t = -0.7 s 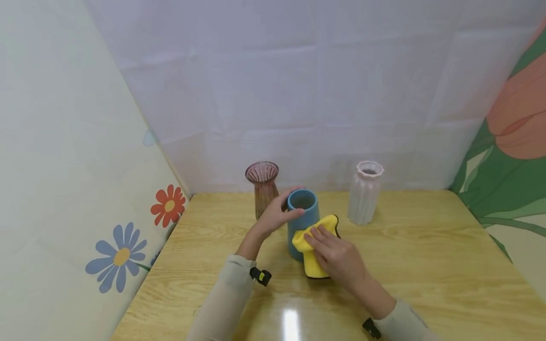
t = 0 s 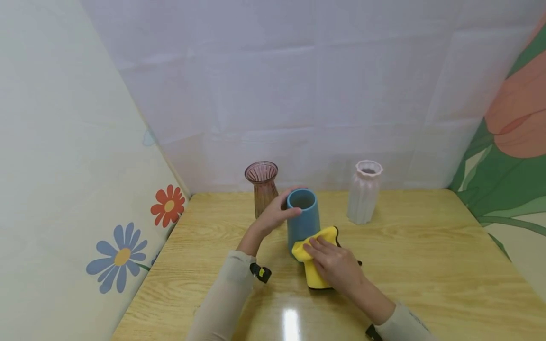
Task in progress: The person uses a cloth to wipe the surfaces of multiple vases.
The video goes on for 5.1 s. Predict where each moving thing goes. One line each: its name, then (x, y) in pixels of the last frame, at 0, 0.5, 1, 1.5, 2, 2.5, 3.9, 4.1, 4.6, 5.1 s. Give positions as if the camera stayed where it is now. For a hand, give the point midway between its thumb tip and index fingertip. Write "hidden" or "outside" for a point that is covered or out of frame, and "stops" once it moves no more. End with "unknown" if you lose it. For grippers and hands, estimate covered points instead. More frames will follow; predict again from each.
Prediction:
yellow cleaning cloth: (315, 256) (317, 266) (321, 267) (320, 235) (314, 241) (313, 252) (324, 240) (321, 229) (315, 238) (316, 249)
right hand: (300, 251) (298, 258) (305, 251) (309, 229) (300, 234) (299, 247) (311, 235) (310, 228) (299, 236) (298, 246)

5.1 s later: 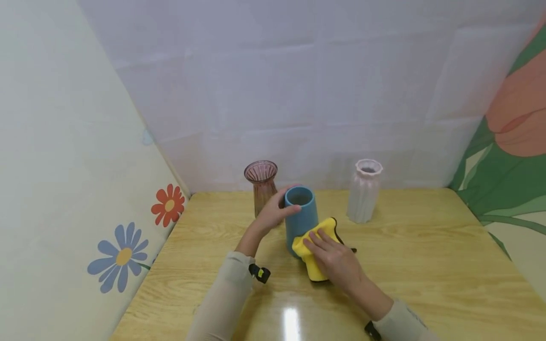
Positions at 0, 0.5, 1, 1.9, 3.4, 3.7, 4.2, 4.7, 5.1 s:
yellow cleaning cloth: (316, 248) (315, 255) (319, 230) (314, 234) (316, 256) (322, 242) (318, 231) (315, 235) (315, 239)
right hand: (298, 245) (300, 246) (308, 225) (299, 230) (301, 249) (308, 235) (303, 225) (300, 229) (299, 234)

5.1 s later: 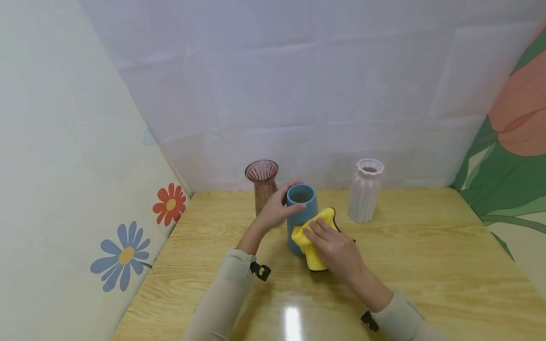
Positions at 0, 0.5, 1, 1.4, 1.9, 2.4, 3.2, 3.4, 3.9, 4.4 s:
yellow cleaning cloth: (316, 239) (314, 245) (316, 251) (321, 248) (317, 228) (313, 230) (314, 246) (315, 248) (317, 254) (325, 232)
right hand: (300, 234) (299, 241) (300, 247) (308, 240) (305, 223) (300, 225) (300, 241) (300, 245) (299, 249) (313, 224)

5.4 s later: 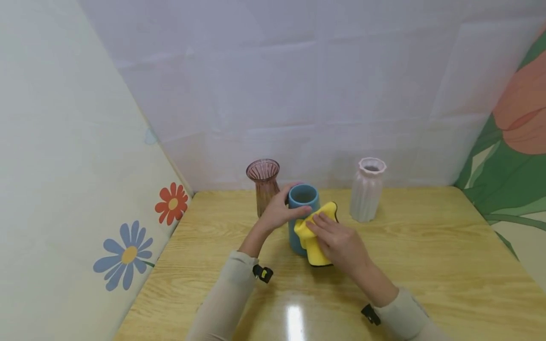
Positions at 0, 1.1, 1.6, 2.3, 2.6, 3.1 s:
blue ceramic vase: (304, 221) (304, 220) (305, 220) (304, 219) (305, 215) (310, 208)
yellow cleaning cloth: (316, 234) (317, 244) (318, 248) (321, 254) (323, 254) (329, 253)
left hand: (298, 195) (299, 196) (298, 196) (297, 193) (299, 190) (303, 183)
right hand: (303, 229) (303, 239) (303, 243) (302, 247) (304, 245) (311, 238)

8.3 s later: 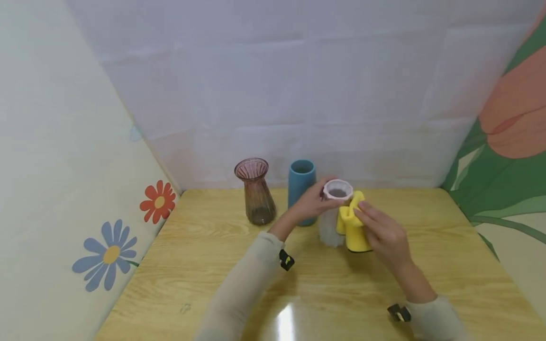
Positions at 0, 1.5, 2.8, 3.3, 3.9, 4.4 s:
white ribbed vase: (334, 215) (308, 223) (307, 226) (306, 226) (305, 228) (300, 228)
yellow cleaning cloth: (355, 224) (314, 242) (315, 258) (314, 262) (321, 262) (319, 242)
left hand: (332, 190) (304, 203) (302, 204) (301, 204) (300, 200) (296, 201)
right hand: (351, 216) (300, 241) (298, 254) (296, 256) (310, 249) (309, 235)

